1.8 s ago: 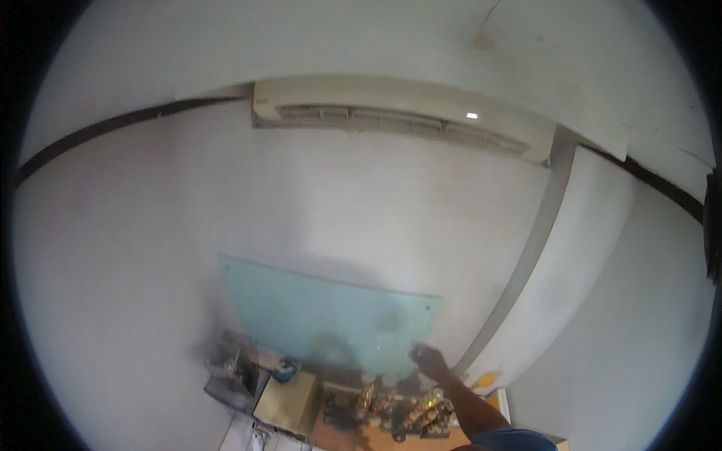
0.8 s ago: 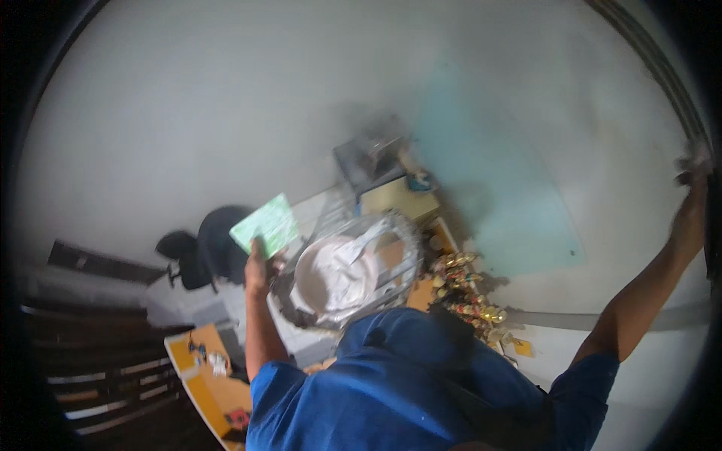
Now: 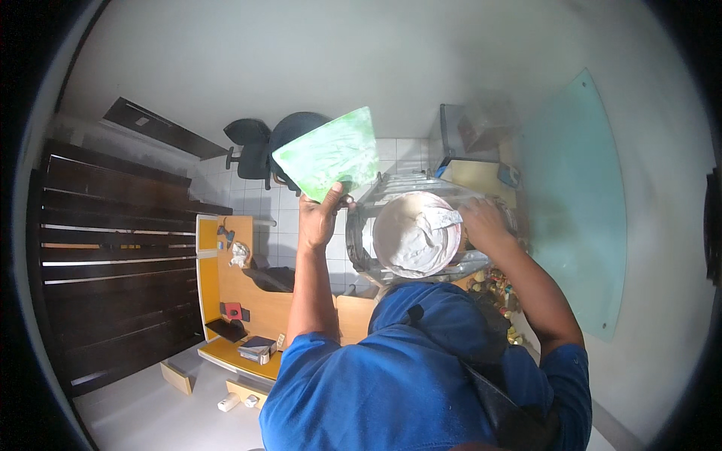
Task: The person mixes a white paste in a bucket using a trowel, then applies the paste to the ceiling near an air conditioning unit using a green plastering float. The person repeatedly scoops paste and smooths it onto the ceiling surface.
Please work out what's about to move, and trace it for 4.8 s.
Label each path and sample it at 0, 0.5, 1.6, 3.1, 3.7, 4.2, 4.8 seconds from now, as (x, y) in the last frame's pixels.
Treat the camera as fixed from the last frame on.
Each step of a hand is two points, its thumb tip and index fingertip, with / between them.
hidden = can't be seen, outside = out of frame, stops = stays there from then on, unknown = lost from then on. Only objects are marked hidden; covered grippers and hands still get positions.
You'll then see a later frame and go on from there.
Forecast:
green plastering float: (331, 154) (353, 154) (453, 206) (473, 205) (472, 206) (474, 202) (481, 199)
metal putty knife: (452, 218) (461, 224) hidden (389, 249) (397, 248) (412, 248) (417, 243)
left hand: (338, 184)/(341, 177) (344, 180)/(354, 173) (448, 241)/(446, 240) (386, 256)/(374, 258) (391, 260)/(389, 266) (404, 262)/(408, 269) (408, 256)/(415, 257)
right hand: (465, 225)/(466, 211) (474, 241)/(476, 227) (478, 214)/(470, 211) (493, 211)/(488, 206) (494, 209)/(489, 206) (495, 204)/(492, 204) (506, 201)/(501, 198)

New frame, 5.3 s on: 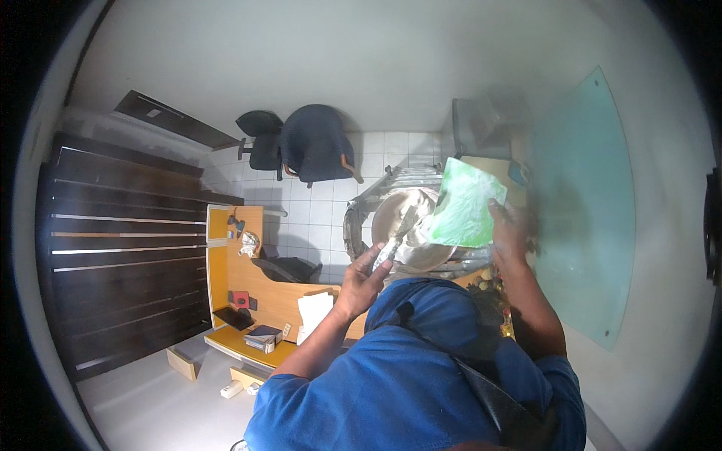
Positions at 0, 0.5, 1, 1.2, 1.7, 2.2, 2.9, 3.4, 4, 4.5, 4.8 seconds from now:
green plastering float: (465, 205) (455, 220) (465, 227) (468, 224) (489, 209) (472, 222) (462, 222) (444, 235) (446, 236) (444, 238) (450, 233)
metal putty knife: (396, 238) (404, 238) (399, 234) (392, 229) (366, 205) (401, 204) (346, 147) (342, 125) (348, 119) (362, 120) (336, 120)
left hand: (390, 262)/(387, 244) (383, 262)/(389, 246) (367, 258)/(380, 243) (359, 255)/(377, 237) (357, 233)/(356, 204) (368, 216)/(387, 209) (329, 177)/(367, 180) (328, 162)/(371, 156) (332, 157)/(376, 149) (341, 153)/(384, 145) (324, 154)/(364, 142)
right hand: (494, 199)/(488, 195) (471, 208)/(460, 203) (483, 211)/(471, 199) (487, 213)/(475, 198) (510, 201)/(500, 187) (482, 200)/(472, 192) (484, 211)/(480, 194) (467, 221)/(459, 204) (466, 224)/(461, 203) (467, 225)/(460, 204) (473, 220)/(468, 202)

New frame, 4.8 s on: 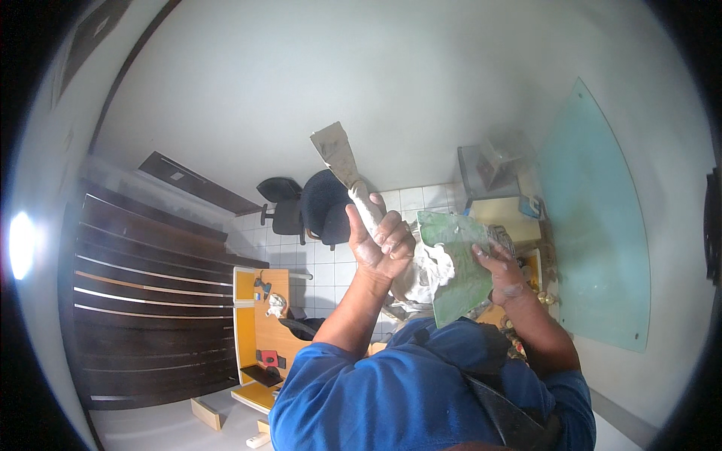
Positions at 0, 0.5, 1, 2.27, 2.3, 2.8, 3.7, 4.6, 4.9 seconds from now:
green plastering float: (457, 264) (453, 263) (540, 208) hidden hidden hidden hidden hidden hidden
metal putty knife: (350, 179) (359, 173) (332, 202) hidden hidden hidden (347, 182) (347, 178) (353, 187)
left hand: (343, 208)/(374, 194) (352, 203)/(381, 190) (342, 225)/(344, 226) (355, 206)/(362, 215) (355, 206)/(362, 215) (361, 204)/(371, 211) stops
right hand: (475, 249)/(469, 235) (473, 249)/(461, 234) (563, 220)/(556, 203) unknown

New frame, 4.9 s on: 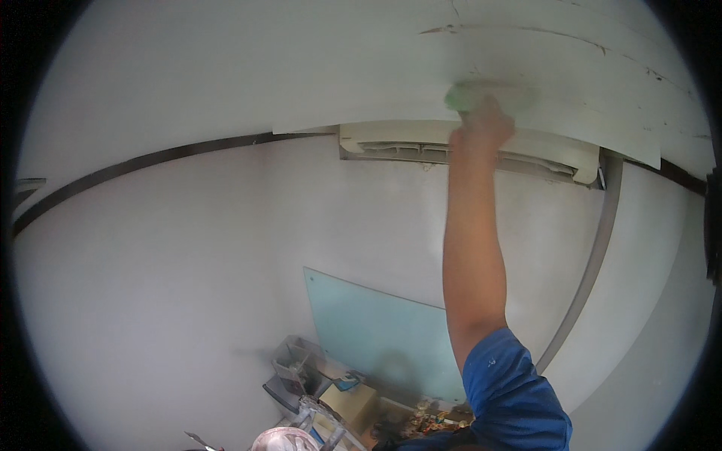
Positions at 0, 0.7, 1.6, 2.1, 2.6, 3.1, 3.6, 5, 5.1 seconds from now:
green plastering float: (483, 97) (443, 98) (533, 111) (504, 115) (541, 123) (514, 124) (582, 111) (610, 140) (614, 141)
right hand: (483, 97)/(483, 94) (419, 107)/(444, 98) (519, 114)/(531, 117) (483, 125)/(493, 126) (527, 127)/(533, 126) (502, 135)/(512, 133) (580, 102)/(583, 104) (609, 147)/(617, 144) (615, 147)/(621, 143)

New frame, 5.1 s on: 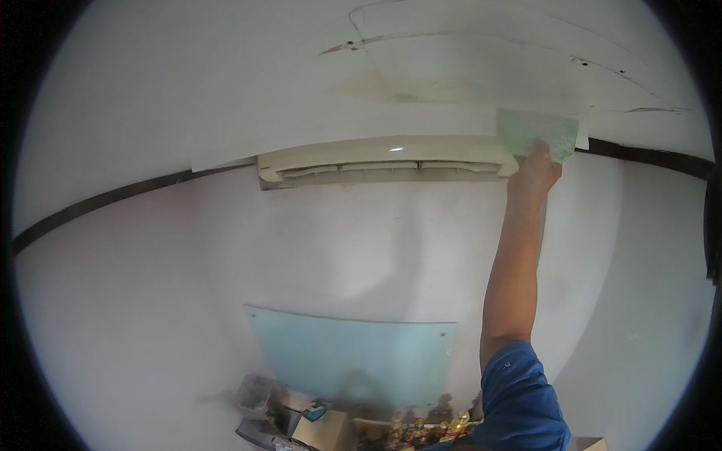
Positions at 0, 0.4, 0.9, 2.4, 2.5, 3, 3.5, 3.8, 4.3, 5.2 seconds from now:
green plastering float: (537, 133) (569, 111) (580, 127) (547, 121) (557, 135) (544, 130) (430, 247) (550, 159) (574, 101) (444, 88)
right hand: (538, 139)/(545, 133) (580, 101)/(579, 99) (571, 129)/(574, 124) (537, 130)/(545, 126) (545, 144)/(553, 140) (536, 140)/(540, 137) (433, 260)/(441, 248) (542, 170)/(545, 165) (555, 100)/(569, 95) (407, 87)/(450, 82)

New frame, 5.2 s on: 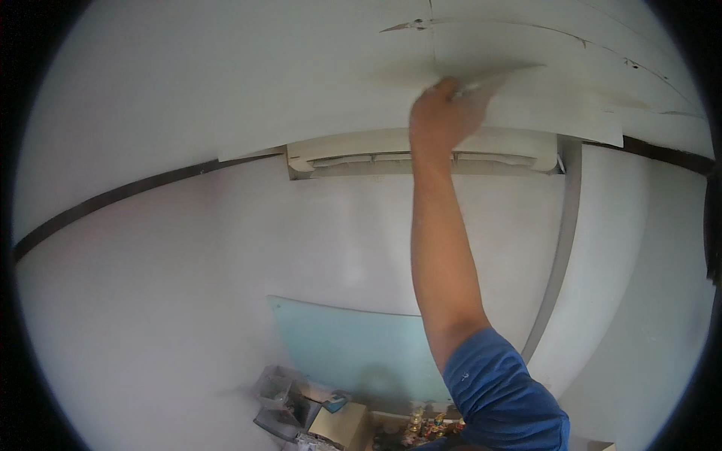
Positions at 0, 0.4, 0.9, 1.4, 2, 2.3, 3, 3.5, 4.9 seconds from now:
green plastering float: (492, 85) (428, 123) (436, 108) (464, 86) (349, 276) (313, 383) (306, 428) stops
right hand: (455, 81)/(497, 79) (403, 140)/(434, 123) (415, 128)/(445, 107) (434, 107)/(458, 92) (357, 291)/(359, 279) (327, 379)/(323, 367) (316, 419)/(309, 414) (318, 423)/(316, 417) (312, 418)/(309, 412)

